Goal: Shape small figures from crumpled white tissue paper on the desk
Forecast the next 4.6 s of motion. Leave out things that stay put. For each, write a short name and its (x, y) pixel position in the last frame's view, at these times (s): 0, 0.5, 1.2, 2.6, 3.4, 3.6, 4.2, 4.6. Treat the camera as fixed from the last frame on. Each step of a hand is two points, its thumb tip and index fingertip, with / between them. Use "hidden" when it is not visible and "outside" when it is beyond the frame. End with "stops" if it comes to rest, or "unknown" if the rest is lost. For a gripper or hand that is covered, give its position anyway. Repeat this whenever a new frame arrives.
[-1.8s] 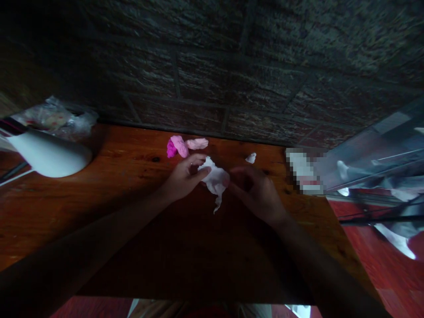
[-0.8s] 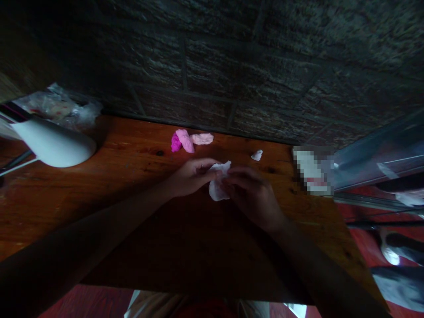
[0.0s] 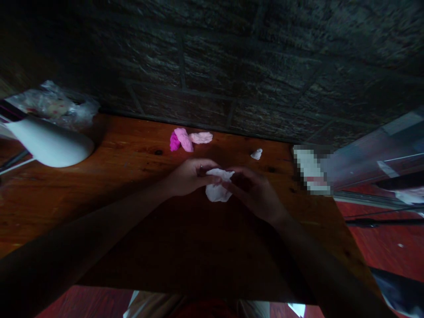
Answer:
white tissue paper piece: (219, 185) (217, 183) (221, 176) (221, 177) (222, 175) (228, 170) (232, 176) (248, 223)
left hand: (223, 180)/(223, 174) (225, 173)/(221, 176) (224, 168)/(221, 171) (224, 173)/(224, 166) (218, 157)/(213, 155) (222, 174)/(222, 156) (221, 165)/(216, 159) (204, 147)/(200, 141)
right hand: (224, 184)/(222, 174) (221, 182)/(224, 175) (229, 179)/(227, 163) (226, 179)/(223, 165) (233, 181)/(224, 172) (234, 171)/(235, 161) (231, 182)/(229, 172) (231, 205)/(225, 195)

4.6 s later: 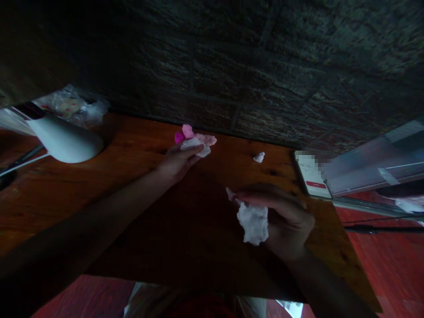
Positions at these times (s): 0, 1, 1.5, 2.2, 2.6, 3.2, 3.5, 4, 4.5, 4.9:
white tissue paper piece: (252, 222) (230, 182) (231, 177) (256, 170) (240, 175) (234, 181) (235, 187) (274, 166) (225, 173) (220, 167)
white tissue paper piece: (196, 148) hidden hidden hidden (215, 162) stops
white tissue paper piece: hidden hidden hidden (215, 171) (215, 178) (218, 179) (220, 179) (223, 180) (217, 173) (219, 177)
left hand: (211, 148)/(206, 143) (230, 178)/(234, 164) (230, 184)/(229, 163) (222, 168)/(220, 156) (222, 175)/(224, 173) (229, 185)/(237, 174) (230, 189)/(241, 183) (228, 182)/(232, 183) (223, 158)/(222, 148) (224, 161)/(224, 152)
right hand: (236, 204)/(232, 195) (226, 192)/(224, 176) (237, 183)/(233, 179) (256, 171)/(253, 164) (242, 176)/(241, 168) (233, 185)/(230, 175) (233, 187)/(229, 183) (268, 165)/(268, 164) (230, 178)/(231, 169) (225, 180)/(225, 170)

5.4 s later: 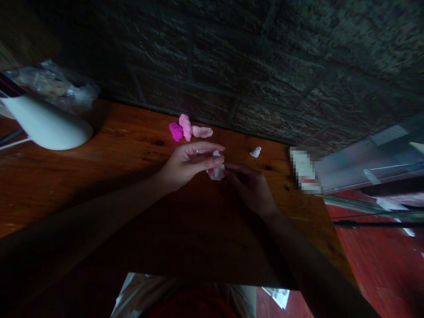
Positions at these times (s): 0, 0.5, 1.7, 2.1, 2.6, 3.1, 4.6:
white tissue paper piece: (217, 159) (216, 163) (230, 176) (228, 170) (231, 172) (232, 171) (224, 174)
left hand: (226, 164)/(223, 154) (230, 170)/(226, 171) (231, 174)/(235, 171) (230, 167)/(232, 163) (237, 177)/(237, 175) (239, 182)/(237, 174) (228, 177)/(231, 171)
right hand: (225, 174)/(221, 167) (233, 169)/(229, 168) (226, 179)/(216, 181) (224, 174)/(221, 168) (224, 182)/(217, 183) (223, 180)/(224, 182) (223, 185)/(211, 185)

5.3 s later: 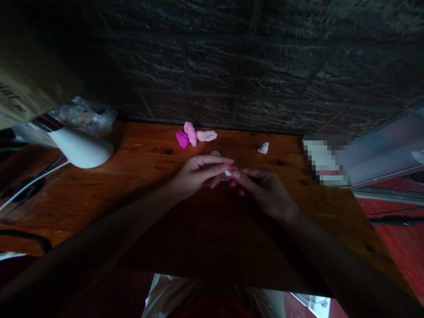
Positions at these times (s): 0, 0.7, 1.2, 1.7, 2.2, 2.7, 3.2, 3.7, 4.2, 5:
left hand: (231, 169)/(235, 164) (231, 169)/(231, 163) (230, 169)/(232, 155) (232, 170)/(233, 162) (232, 172)/(230, 160) (233, 173)/(229, 164) (231, 168)/(231, 164) (232, 172)/(237, 166) (229, 165)/(226, 159) (231, 170)/(230, 162)
right hand: (229, 174)/(223, 181) (228, 177)/(225, 178) (231, 177)/(231, 171) (232, 180)/(227, 172) (232, 178)/(230, 169) (233, 176)/(233, 174) (233, 181)/(227, 170) (232, 186)/(231, 179) (237, 171)/(235, 162) (234, 176)/(234, 171)

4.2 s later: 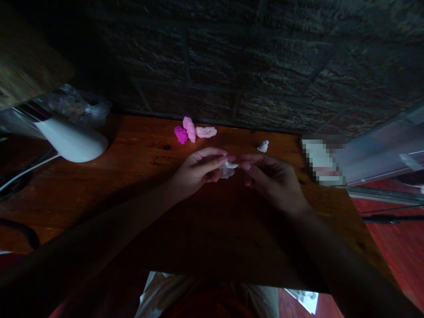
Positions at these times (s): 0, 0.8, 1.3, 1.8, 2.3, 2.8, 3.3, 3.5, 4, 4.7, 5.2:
white tissue paper piece: (230, 165) (233, 169) (233, 170) (235, 163) (233, 173) (238, 174) (236, 167) (235, 166) (233, 166) (233, 166) (231, 159)
left hand: (230, 161)/(227, 156) (232, 166)/(231, 159) (236, 168)/(235, 161) (236, 166)/(235, 161) (236, 167)/(233, 178) (238, 174)/(239, 175) (236, 171)/(235, 168) (234, 169)/(232, 165) (237, 170)/(236, 172) (237, 169)/(235, 167) (234, 164)/(228, 149)
right hand: (239, 168)/(236, 159) (235, 172)/(235, 168) (236, 169)/(235, 165) (237, 169)/(239, 166) (230, 183)/(229, 173) (230, 184)/(233, 179) (235, 176)/(235, 165) (237, 173)/(235, 165) (234, 176)/(233, 166) (233, 176)/(235, 170) (251, 159)/(255, 148)

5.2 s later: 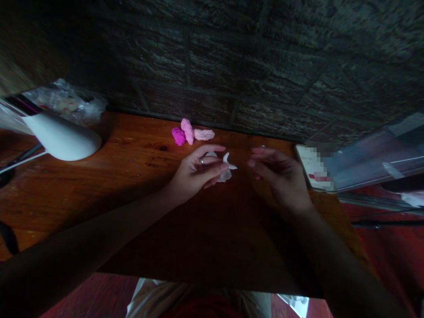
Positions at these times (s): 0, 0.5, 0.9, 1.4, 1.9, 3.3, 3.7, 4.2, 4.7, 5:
white tissue paper piece: (229, 163) (230, 163) (230, 167) (234, 169) (233, 170) (236, 161) (234, 163) (228, 172) (223, 170) (255, 166)
left hand: (231, 168)/(226, 153) (233, 168)/(228, 164) (231, 168)/(230, 167) (234, 179)/(234, 173) (235, 175)/(232, 173) (217, 166)/(219, 169) (223, 163)/(225, 157) (239, 183)/(232, 179) (238, 182)/(230, 177) (213, 138)/(211, 148)
right hand: (248, 163)/(252, 153) (244, 172)/(246, 160) (236, 177)/(234, 170) (230, 181)/(229, 170) (230, 180)/(230, 173) (236, 166)/(234, 162) (235, 170)/(234, 165) (230, 182)/(228, 174) (228, 180)/(223, 179) (252, 170)/(246, 169)

